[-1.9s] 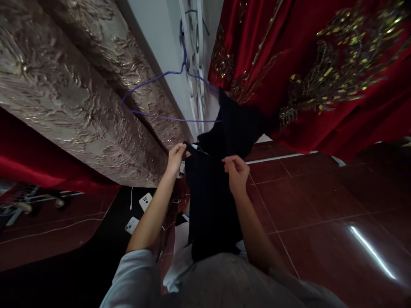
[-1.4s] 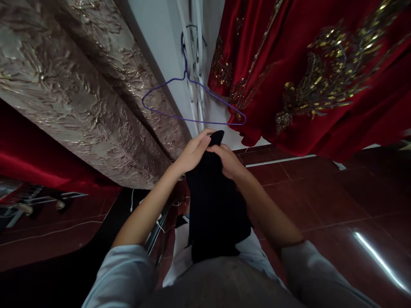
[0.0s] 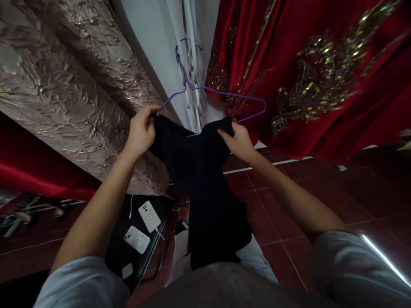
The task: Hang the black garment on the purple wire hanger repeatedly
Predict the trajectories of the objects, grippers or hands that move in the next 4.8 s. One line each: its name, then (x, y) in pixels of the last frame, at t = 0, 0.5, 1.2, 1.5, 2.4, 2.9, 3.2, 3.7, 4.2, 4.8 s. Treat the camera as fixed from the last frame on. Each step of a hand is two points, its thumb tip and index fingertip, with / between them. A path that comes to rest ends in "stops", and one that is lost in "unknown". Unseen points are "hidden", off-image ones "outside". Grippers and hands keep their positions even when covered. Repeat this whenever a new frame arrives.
black garment: (209, 184) (213, 165) (217, 157) (210, 184) (207, 167) (205, 170) (204, 165) (204, 171) (203, 170) (204, 164)
purple wire hanger: (193, 101) (189, 94) (185, 86) (157, 116) (216, 88) (198, 100) (202, 89) (198, 104) (208, 94) (196, 93)
left hand: (158, 118)/(162, 110) (160, 112)/(161, 108) (164, 107)/(161, 114) (162, 116)/(161, 119) (137, 129)/(162, 135) (165, 147)/(158, 137) (171, 143)/(168, 136) (170, 146)/(164, 139) (171, 146)/(169, 141) (170, 150)/(162, 143)

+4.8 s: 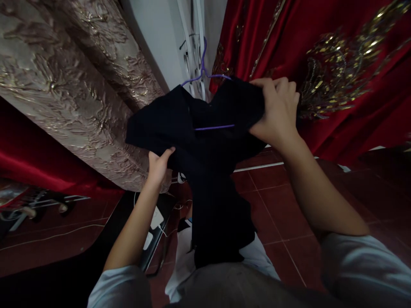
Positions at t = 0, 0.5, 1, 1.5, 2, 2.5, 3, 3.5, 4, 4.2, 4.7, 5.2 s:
black garment: (209, 163) (208, 171) (209, 164) (212, 160) (213, 159) (212, 168) (215, 179) (221, 196) (222, 209) (219, 205) (213, 191) (214, 191)
purple wire hanger: (205, 91) (202, 100) stops
right hand: (248, 118)/(251, 85) (207, 146)/(213, 139) (213, 172)/(213, 177) (214, 172)/(215, 181) (216, 102)/(214, 118) (209, 137)/(214, 146) (200, 154)/(206, 163) (228, 164)/(230, 161) (221, 172)/(221, 174) (227, 151)/(231, 152) (205, 126)/(205, 126) (210, 118)/(205, 116)

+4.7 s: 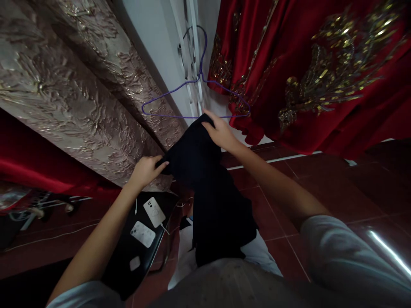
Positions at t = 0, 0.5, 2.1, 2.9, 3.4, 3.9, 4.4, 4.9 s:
black garment: (213, 190) (214, 189) (215, 172) (214, 162) (209, 203) (210, 192) (210, 152) (212, 167)
purple wire hanger: (198, 94) (198, 94) (193, 88) (205, 66) (178, 151) (178, 110) (178, 54) (192, 94)
left hand: (169, 163)/(163, 167) (165, 161)/(161, 164) (175, 111)/(171, 100) (178, 110)/(177, 99) (190, 153)/(192, 153) unknown
right hand: (202, 123)/(202, 123) (208, 115)/(203, 113) (225, 106)/(226, 117) (246, 98)/(246, 114) (202, 177)/(205, 178) (220, 137)/(219, 136) (264, 53)/(258, 72) (273, 115)/(277, 108)

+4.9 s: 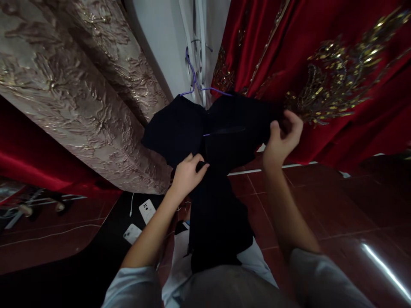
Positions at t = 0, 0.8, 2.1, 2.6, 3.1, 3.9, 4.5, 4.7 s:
black garment: (212, 171) (211, 165) (212, 178) (215, 198) (219, 206) (211, 188) (213, 181) (215, 173)
left hand: (206, 165)/(204, 163) (207, 181)/(208, 177) (142, 119)/(146, 124) (194, 150)/(193, 153) (209, 169)/(209, 167) (150, 144)/(151, 144) (168, 114)/(172, 106) (162, 109)/(165, 104)
right hand: (273, 124)/(276, 119) (211, 177)/(212, 180) (195, 150)/(202, 158) (228, 167)/(232, 166) (209, 160)/(213, 163) (222, 126)/(232, 133) (244, 122)/(246, 104) (253, 116)/(253, 114)

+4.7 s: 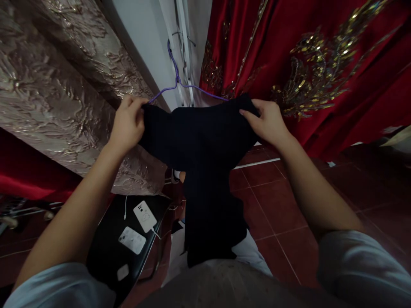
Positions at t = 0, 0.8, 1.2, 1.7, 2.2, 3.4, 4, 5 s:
black garment: (205, 171) (206, 166) (209, 171) (196, 210) (201, 164) (201, 164) (200, 159) (201, 167)
purple wire hanger: (180, 96) (183, 92) (154, 98) (168, 159) (199, 74) (190, 100) stops
left hand: (148, 109)/(151, 104) (154, 110)/(151, 118) (157, 104)/(154, 106) (185, 146)/(185, 144) (151, 142)/(171, 141) (176, 172)/(160, 163) (201, 173)/(197, 168) (147, 106)/(145, 106)
right hand: (240, 112)/(240, 111) (273, 83)/(236, 102) (247, 76)/(220, 117) (195, 152)/(190, 120) (226, 111)/(237, 75) (205, 173)/(206, 180) (201, 169)/(200, 179) (195, 137)/(198, 148)

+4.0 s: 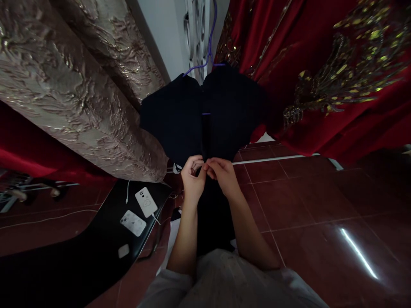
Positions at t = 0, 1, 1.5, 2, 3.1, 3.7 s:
black garment: (207, 150) (207, 158) (214, 171) (214, 181) (207, 182) (212, 179)
purple wire hanger: (207, 75) (207, 75) (207, 75) (207, 75) (207, 75) (228, 69)
left hand: (207, 164)/(203, 159) (154, 84)/(152, 84) (181, 134)/(179, 135) (218, 133)/(226, 129) (157, 145)/(158, 148) (170, 94)/(182, 87)
right hand: (208, 160)/(205, 171) (204, 125)/(206, 137) (204, 134)/(203, 137) unknown

